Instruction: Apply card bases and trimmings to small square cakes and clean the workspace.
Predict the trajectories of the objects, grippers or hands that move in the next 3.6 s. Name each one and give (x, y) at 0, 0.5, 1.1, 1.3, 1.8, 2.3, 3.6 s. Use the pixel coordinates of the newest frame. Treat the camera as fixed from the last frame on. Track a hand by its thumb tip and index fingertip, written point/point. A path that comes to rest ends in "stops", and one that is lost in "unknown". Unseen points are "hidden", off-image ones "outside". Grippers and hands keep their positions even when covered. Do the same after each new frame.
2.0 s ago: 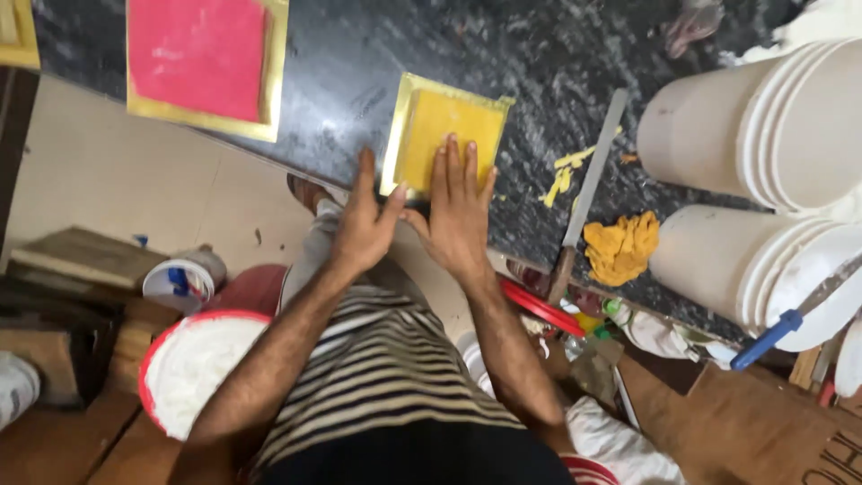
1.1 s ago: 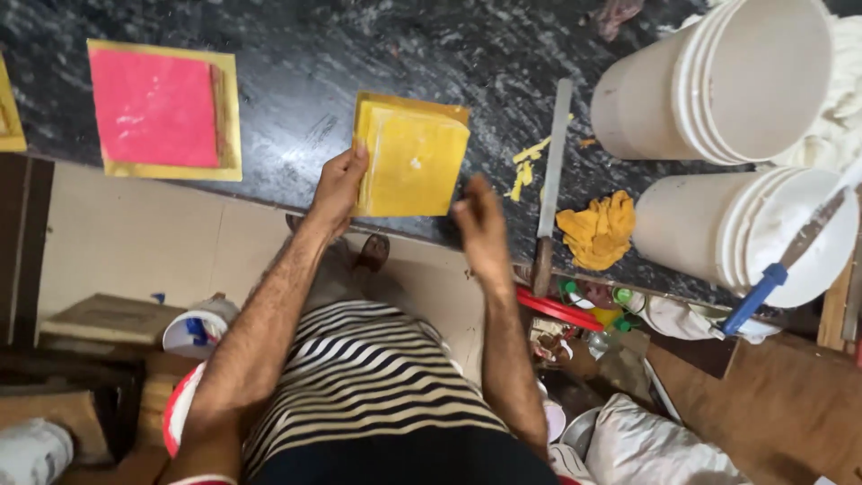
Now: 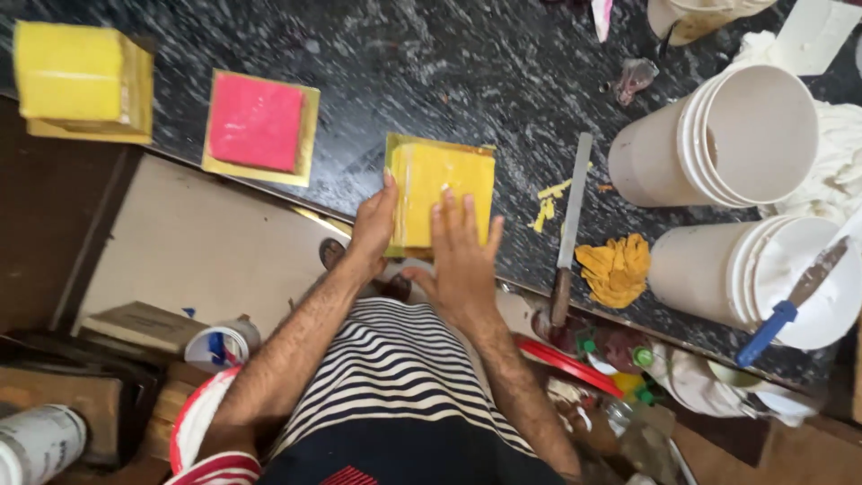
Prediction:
yellow square cake on gold board: (442, 193) (294, 157) outside outside hidden hidden hidden
pink square cake on gold board: (257, 125) (257, 125) (257, 125) (257, 125) (271, 148) (355, 145) (403, 159)
long knife with wooden handle: (571, 229) (571, 229) (571, 229) (571, 229) (583, 242) hidden (470, 191)
left hand: (389, 182)/(418, 191) (220, 164)/(272, 153) outside outside (260, 143)/(215, 117) (358, 166)/(303, 125) (432, 157)/(423, 119)
right hand: (406, 273)/(448, 208) (404, 255)/(437, 187) (412, 250)/(425, 222) (393, 252)/(405, 227) (552, 289)/(569, 283) (547, 282)/(555, 276) (455, 254)/(462, 238)

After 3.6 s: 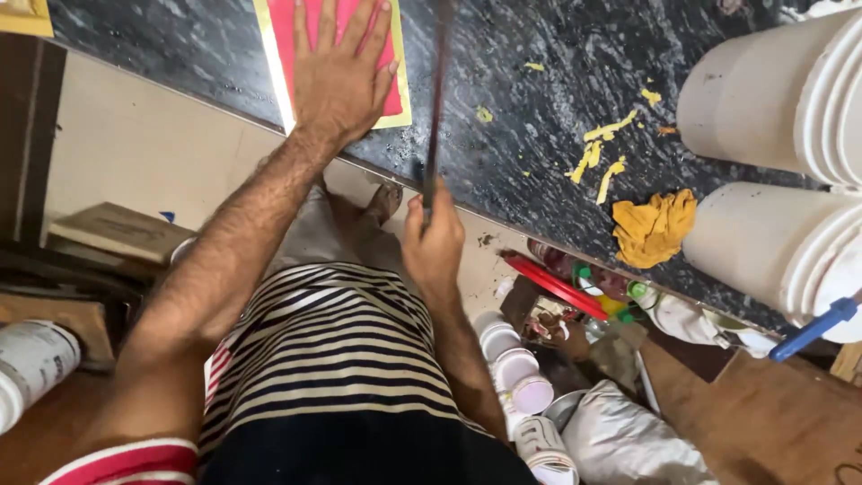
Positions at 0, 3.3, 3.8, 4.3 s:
pink square cake on gold board: (337, 57) hidden (379, 63) (375, 63)
right hand: (418, 200)/(429, 180) (422, 180)/(436, 142) (416, 172)/(430, 133) (415, 174)/(428, 139)

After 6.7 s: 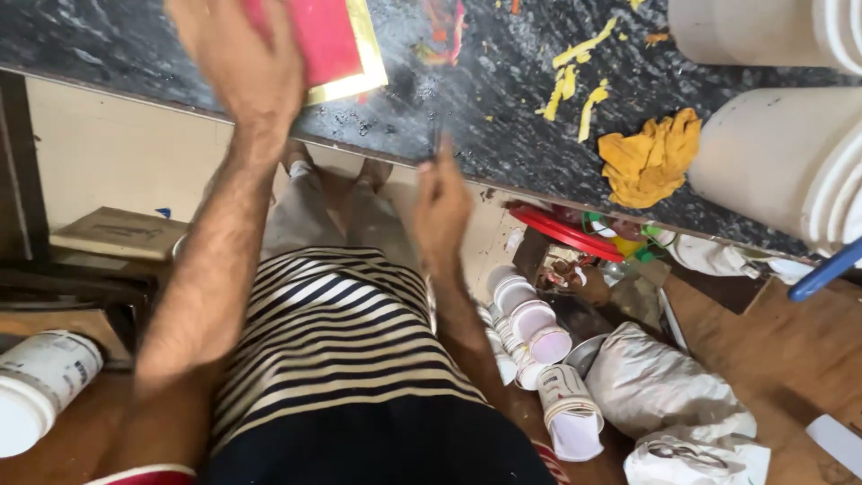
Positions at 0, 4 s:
pink square cake on gold board: (307, 34) (280, 11)
long knife with wooden handle: (439, 88) (438, 57)
left hand: (282, 7)/outside outside
right hand: (424, 164)/(442, 134) (416, 123)/(438, 90)

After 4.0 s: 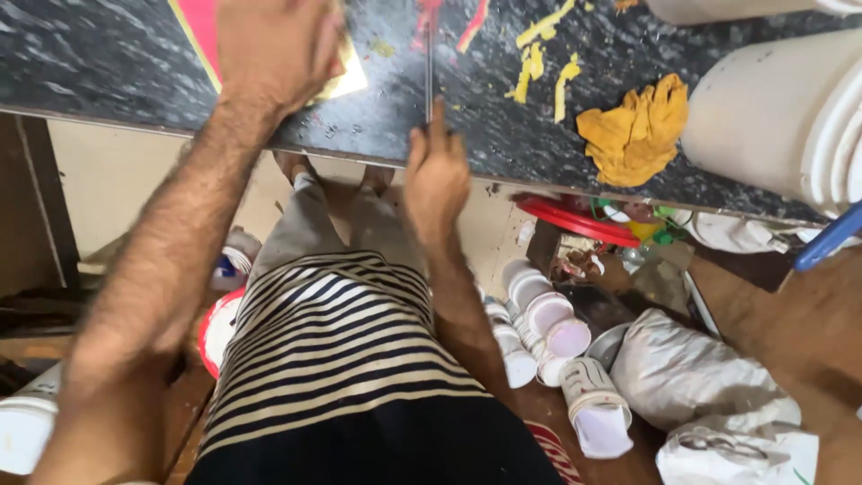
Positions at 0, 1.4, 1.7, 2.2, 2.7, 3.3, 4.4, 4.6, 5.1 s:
pink square cake on gold board: (269, 34) outside (214, 8) outside (191, 1) (246, 15) (131, 1) outside outside
long knife with wooden handle: (430, 67) (470, 54) stops
left hand: (331, 16)/(319, 2) (217, 53)/outside (209, 55)/(115, 4) (266, 37)/outside (295, 61)/outside (223, 55)/(156, 14) outside outside outside
right hand: (412, 137)/(433, 103) (350, 15)/outside (367, 78)/(375, 76) (291, 40)/outside (337, 36)/outside (343, 78)/(340, 80) (219, 93)/(224, 63) (143, 71)/(140, 39) outside

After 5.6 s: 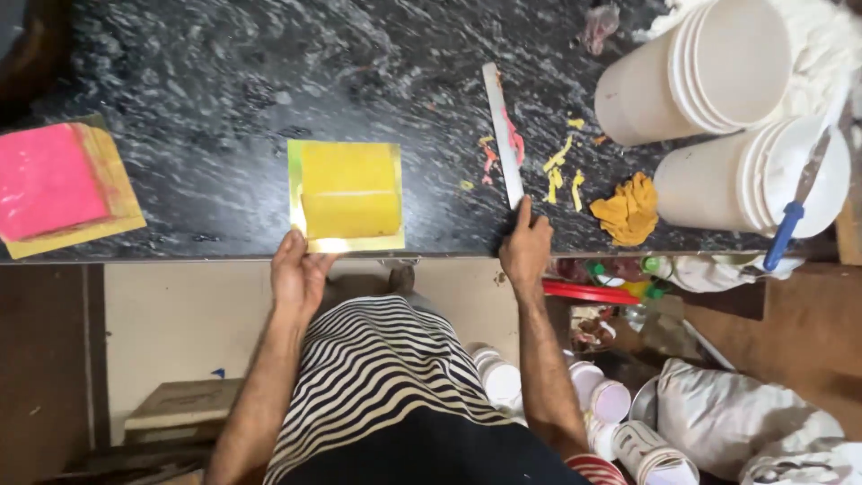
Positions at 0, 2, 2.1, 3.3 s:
yellow square cake on gold board: (347, 194) (429, 169) (428, 170) (422, 173)
long knife with wooden handle: (509, 159) (439, 194) (439, 190) (430, 193)
left hand: (293, 234)/(302, 223) (428, 145)/(420, 142) (427, 146)/(419, 147) (421, 148)/(410, 157)
right hand: (515, 234)/(532, 201) (454, 243)/(460, 215) (453, 238)/(459, 211) (443, 241)/(449, 215)

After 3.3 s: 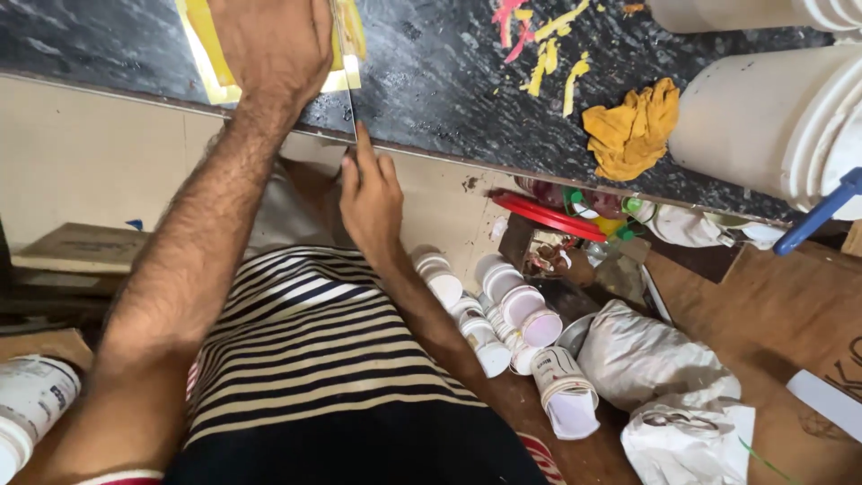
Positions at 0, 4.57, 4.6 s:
long knife with wooden handle: (349, 88) (510, 69) (512, 68)
right hand: (347, 167)/(363, 128) (468, 134)/(494, 97) (469, 130)/(496, 94)

